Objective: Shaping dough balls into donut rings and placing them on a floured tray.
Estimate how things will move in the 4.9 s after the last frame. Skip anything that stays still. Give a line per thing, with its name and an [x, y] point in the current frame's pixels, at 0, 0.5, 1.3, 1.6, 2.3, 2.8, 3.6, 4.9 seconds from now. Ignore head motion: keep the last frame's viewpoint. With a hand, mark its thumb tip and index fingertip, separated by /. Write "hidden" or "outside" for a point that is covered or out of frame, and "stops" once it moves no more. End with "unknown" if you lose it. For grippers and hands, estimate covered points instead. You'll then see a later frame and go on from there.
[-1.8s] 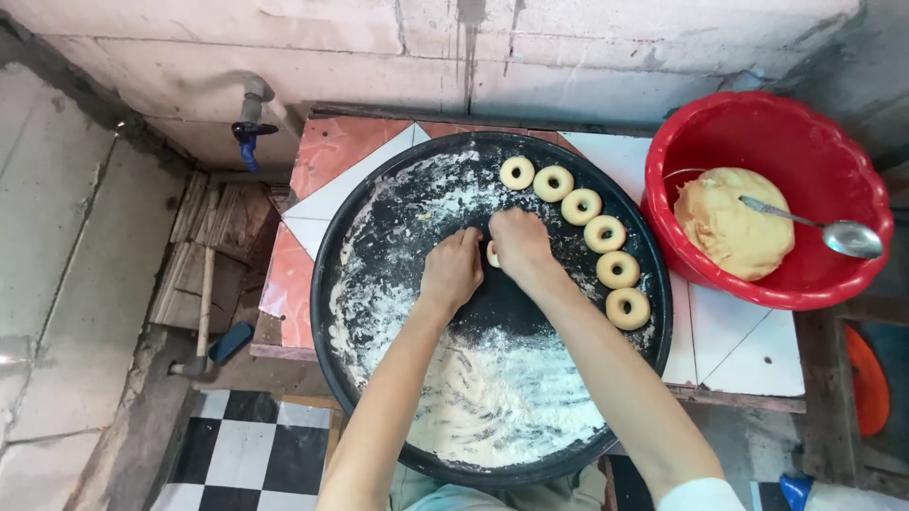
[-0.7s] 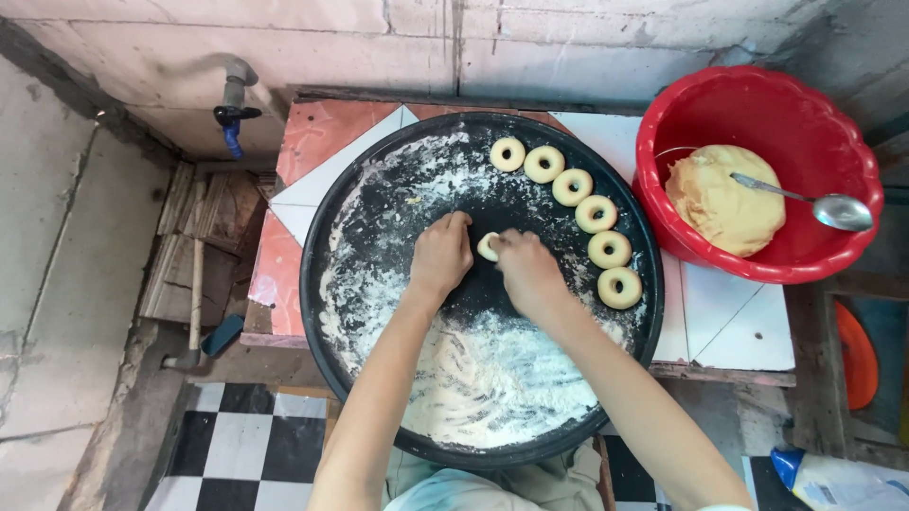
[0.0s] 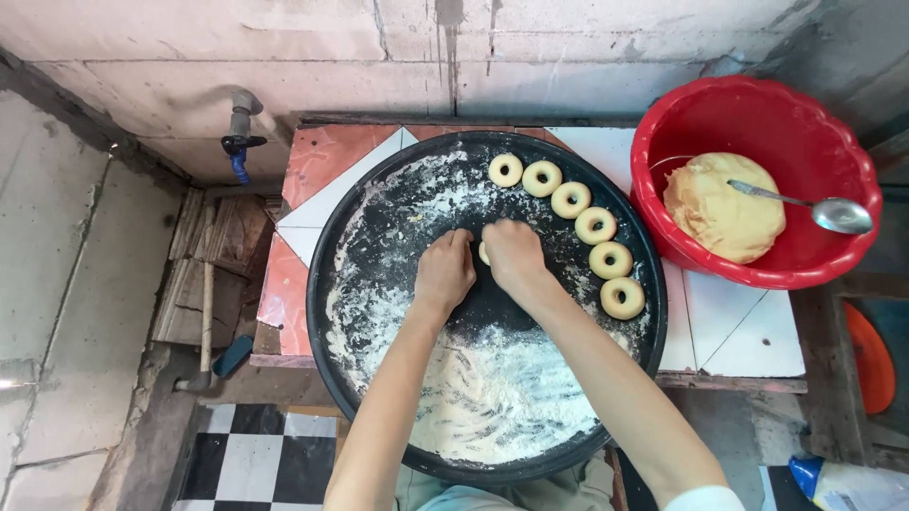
small piece of dough: [484, 253] [485, 264] [487, 283] [488, 271] [491, 271] [494, 260] [494, 253] [497, 267]
right hand: [493, 253]/[496, 245] [496, 296]/[497, 289] [496, 300]/[496, 305] [488, 273]/[499, 245] [496, 292]/[506, 237] [513, 280]/[508, 273] [510, 272]/[507, 261] [499, 265]/[509, 248]

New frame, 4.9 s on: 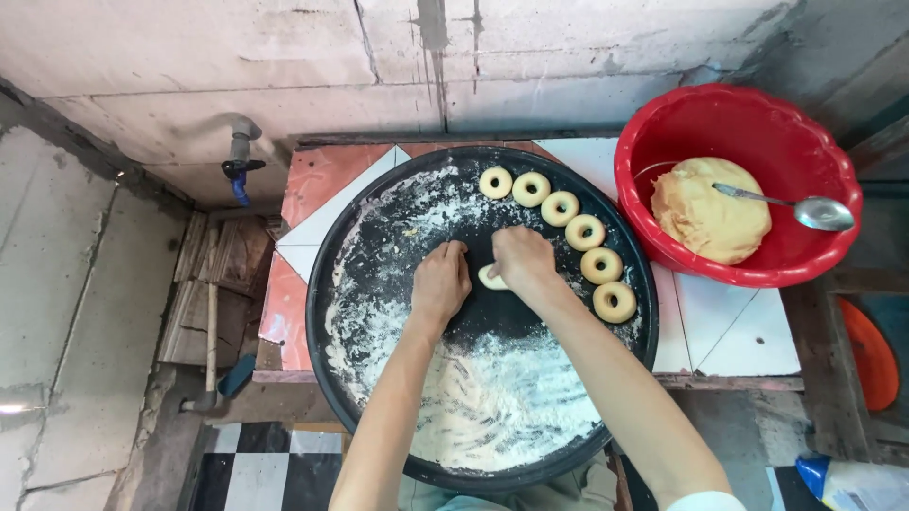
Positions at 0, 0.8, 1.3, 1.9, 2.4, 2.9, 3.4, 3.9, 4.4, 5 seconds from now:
right hand: [494, 274]/[503, 257] [495, 265]/[508, 234] [501, 309]/[503, 311] [502, 280]/[493, 255] [496, 261]/[515, 235] [493, 301]/[493, 301] [498, 263]/[499, 254] [504, 250]/[505, 236] [499, 288]/[500, 284] [484, 272]/[486, 264]

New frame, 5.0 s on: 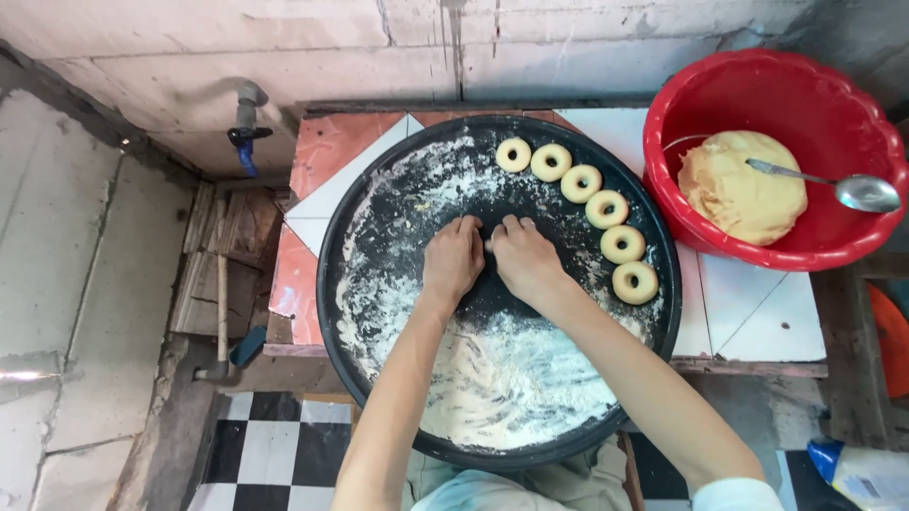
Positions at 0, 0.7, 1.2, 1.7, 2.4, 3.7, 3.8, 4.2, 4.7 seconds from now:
small piece of dough: [490, 246] [502, 243] [513, 255] [510, 260] [488, 260] [511, 244] [507, 248] [507, 239] [500, 263]
left hand: [475, 236]/[476, 228] [475, 232]/[478, 229] [476, 232]/[478, 228] [519, 267]/[505, 239] [490, 280]/[479, 263] [514, 254]/[501, 236] [494, 271]/[498, 255] [505, 238]/[492, 217] [487, 284]/[481, 275]
right hand: [499, 248]/[501, 241] [510, 248]/[508, 250] [532, 221]/[517, 234] [579, 264]/[593, 262] [663, 281]/[685, 252] stops

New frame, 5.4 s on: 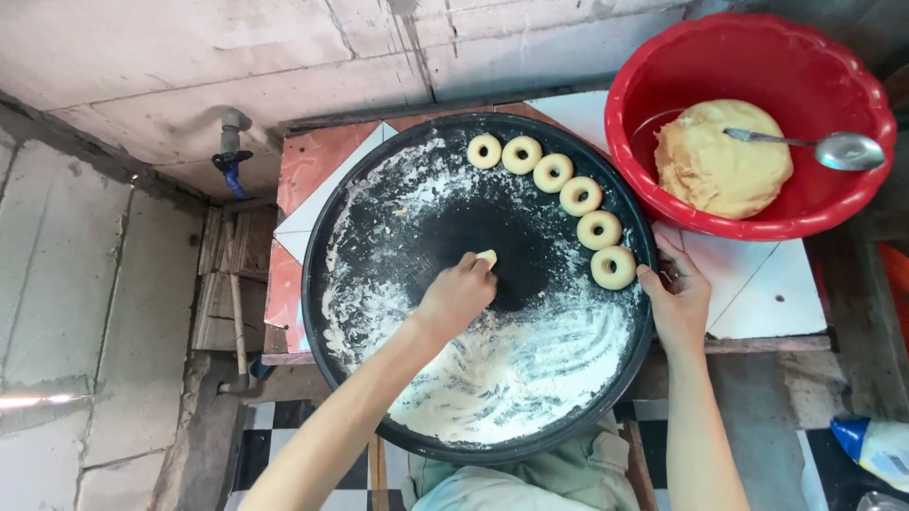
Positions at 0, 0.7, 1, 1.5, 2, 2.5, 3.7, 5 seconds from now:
small piece of dough: [487, 258] [489, 265] [493, 254] [496, 258] [494, 254] [504, 250] [495, 254] [458, 257]
left hand: [477, 286]/[479, 285] [484, 283]/[481, 279] [500, 252]/[484, 234] [486, 276]/[479, 268] [496, 274]/[486, 254] [513, 243]/[495, 232] [437, 230]/[426, 262] [469, 235]/[488, 234]
right hand: [638, 270]/[658, 233] [639, 271]/[659, 234] [633, 273]/[656, 235] [635, 273]/[656, 234] [639, 272]/[660, 233] [635, 272]/[658, 234] [638, 273]/[659, 238] [479, 254]/[450, 240]

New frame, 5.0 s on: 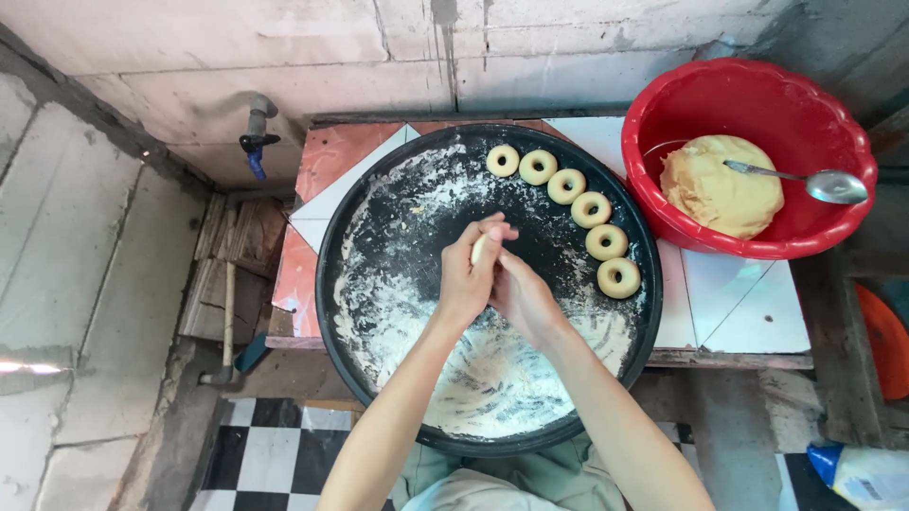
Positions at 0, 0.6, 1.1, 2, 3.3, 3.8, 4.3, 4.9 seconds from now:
left hand: [496, 229]/[512, 230] [523, 282]/[522, 221] [481, 265]/[488, 199] [447, 291]/[496, 245] [383, 266]/[331, 237] stops
right hand: [500, 250]/[471, 236] [518, 252]/[508, 239] [497, 290]/[495, 263] [491, 314]/[506, 241] [409, 271]/[413, 234] [423, 282]/[426, 242] [431, 277]/[440, 238] [444, 256]/[441, 216]

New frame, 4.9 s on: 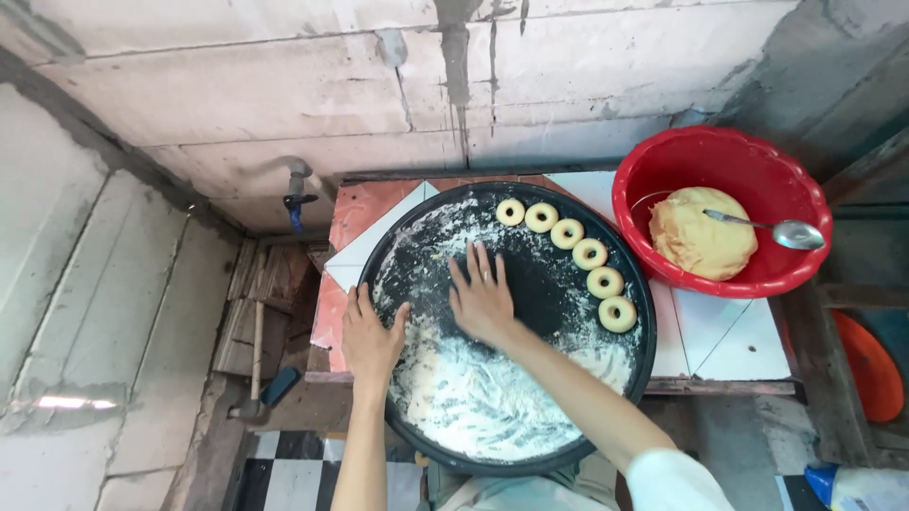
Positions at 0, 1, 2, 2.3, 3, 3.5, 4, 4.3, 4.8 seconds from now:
right hand: [459, 294]/[455, 260] [445, 312]/[443, 276] [433, 304]/[435, 265] [492, 292]/[487, 263] [449, 307]/[439, 277] [461, 313]/[455, 284] [462, 326]/[459, 295] [492, 275]/[501, 241] [467, 272]/[478, 236]

